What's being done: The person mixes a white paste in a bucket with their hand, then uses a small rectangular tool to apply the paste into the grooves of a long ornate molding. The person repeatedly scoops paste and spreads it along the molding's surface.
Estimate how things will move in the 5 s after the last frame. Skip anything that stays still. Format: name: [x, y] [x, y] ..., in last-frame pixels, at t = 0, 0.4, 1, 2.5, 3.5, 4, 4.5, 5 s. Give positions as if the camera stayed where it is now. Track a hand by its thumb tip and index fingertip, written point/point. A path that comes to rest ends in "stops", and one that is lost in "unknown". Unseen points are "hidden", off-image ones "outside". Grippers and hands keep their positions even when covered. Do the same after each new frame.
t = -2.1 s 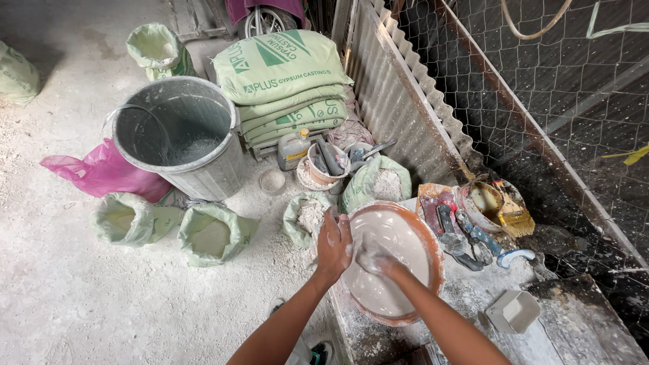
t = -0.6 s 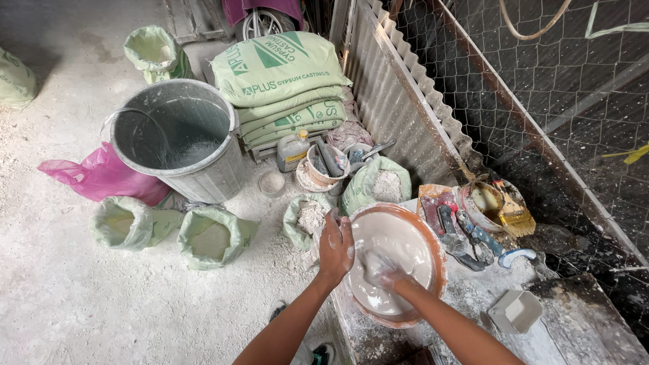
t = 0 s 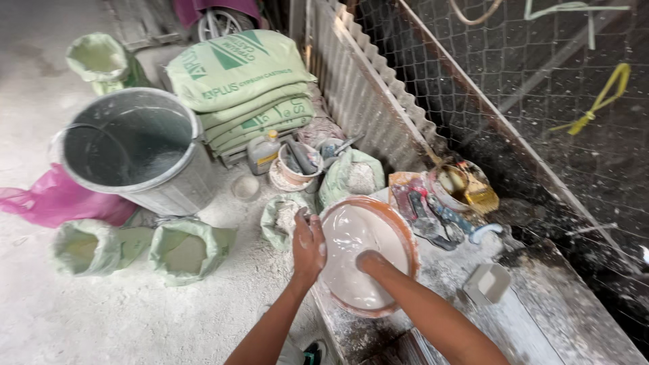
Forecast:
right hand: [357, 262]/[359, 265] [362, 270]/[361, 271] [350, 264]/[349, 265] [329, 269]/[341, 276] [368, 270]/[364, 258] [355, 276]/[360, 277] [366, 263]/[370, 265] [354, 267]/[352, 270]

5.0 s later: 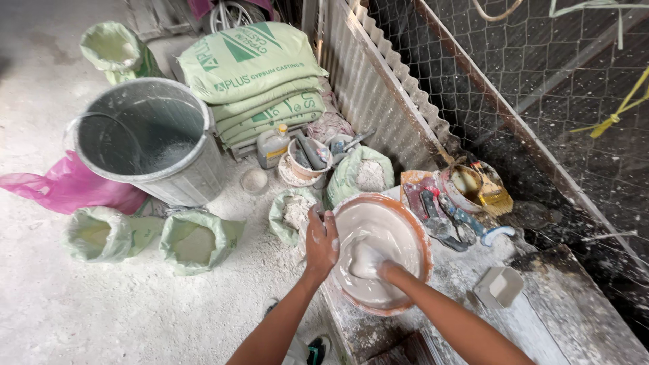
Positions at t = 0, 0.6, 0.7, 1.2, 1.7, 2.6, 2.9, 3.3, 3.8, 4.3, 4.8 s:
left hand: [334, 220]/[321, 202] [334, 220]/[323, 203] [331, 219]/[321, 203] [332, 214]/[325, 204] [341, 215]/[337, 209] [331, 216]/[322, 204] stops
right hand: [361, 264]/[359, 267] [359, 266]/[348, 266] [361, 267]/[350, 266] [360, 268]/[350, 268] [376, 277]/[368, 274] [350, 261]/[346, 259] [360, 252]/[358, 249] [356, 268]/[355, 265] [357, 260]/[358, 256] [347, 264]/[346, 259] [358, 265]/[361, 263]

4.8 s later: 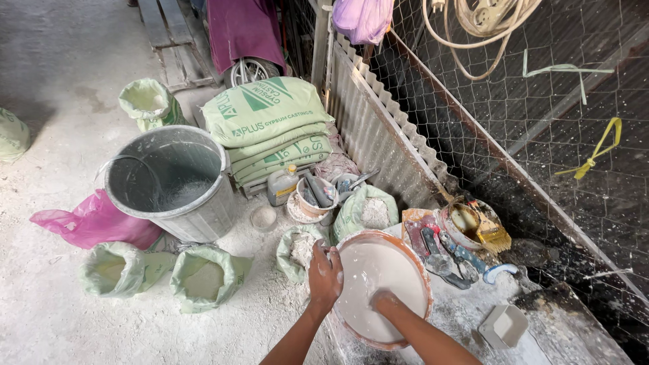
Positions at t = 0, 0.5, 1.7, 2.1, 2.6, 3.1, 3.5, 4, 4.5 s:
right hand: [363, 302]/[366, 300] [366, 298]/[366, 295] [346, 291]/[347, 291] [355, 299]/[355, 291] [362, 303]/[369, 303] [358, 288]/[360, 279] [355, 309]/[357, 295] [363, 296]/[364, 273] [360, 314]/[362, 301]

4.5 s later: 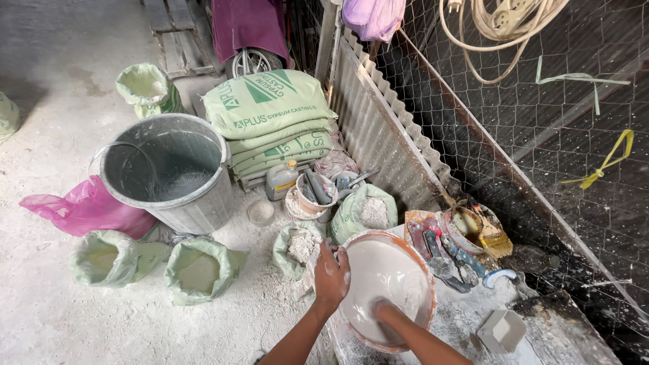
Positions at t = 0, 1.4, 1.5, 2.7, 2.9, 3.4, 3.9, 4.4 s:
right hand: [358, 314]/[359, 300] [357, 302]/[362, 294] [353, 310]/[357, 302] [348, 317]/[352, 310] [347, 324]/[350, 317] [349, 314]/[354, 310] [354, 314]/[360, 312] [360, 290]/[367, 289]

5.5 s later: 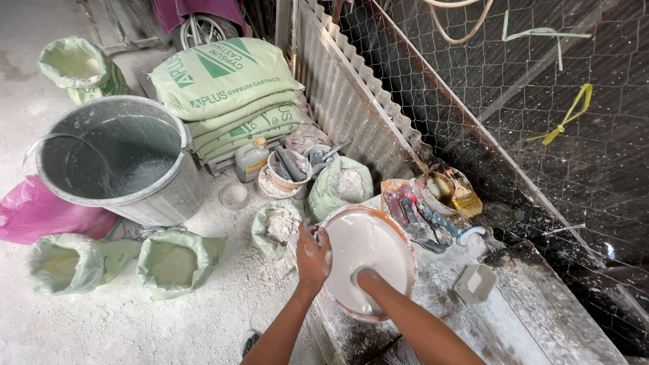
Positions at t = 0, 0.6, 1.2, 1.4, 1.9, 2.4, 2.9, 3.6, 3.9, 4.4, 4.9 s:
small rectangular plastic scoop container: [475, 283] [475, 283] [475, 283] [475, 283] [475, 283] [475, 283] [469, 282] [373, 279] [330, 317] [332, 348] [362, 268]
left hand: [323, 230]/[309, 218] [324, 232]/[310, 219] [326, 232]/[313, 218] [326, 233]/[316, 220] [318, 231]/[308, 220] [465, 304]/[458, 284] [465, 277]/[456, 267] [351, 276]/[352, 253] [306, 318]/[308, 298] [317, 355]/[310, 326] [358, 269]/[342, 235]
right hand: [341, 279]/[349, 282] [340, 261]/[350, 265] [345, 272]/[350, 276] [375, 247]/[377, 252] [375, 243]/[376, 252] outside outside outside outside outside outside

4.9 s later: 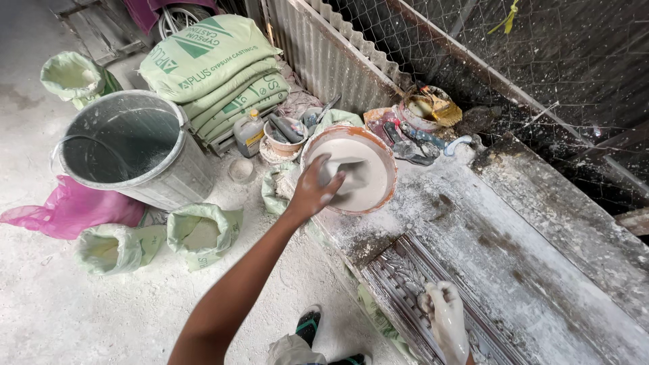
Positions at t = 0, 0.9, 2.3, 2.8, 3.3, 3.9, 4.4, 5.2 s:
small rectangular plastic scoop container: [347, 175] hidden [354, 163] [408, 218] [399, 256] [386, 249] [412, 275] [499, 361]
left hand: [343, 177]/[326, 154] [353, 177]/[347, 176] [333, 155]/[337, 154] [389, 206]/[395, 203] [386, 244]/[393, 240] [376, 240]/[382, 232] [401, 265]/[405, 249] [490, 349]/[493, 331]
right hand: [431, 285]/[435, 293] [438, 295]/[440, 303] [472, 352]/[472, 358] outside outside outside outside outside

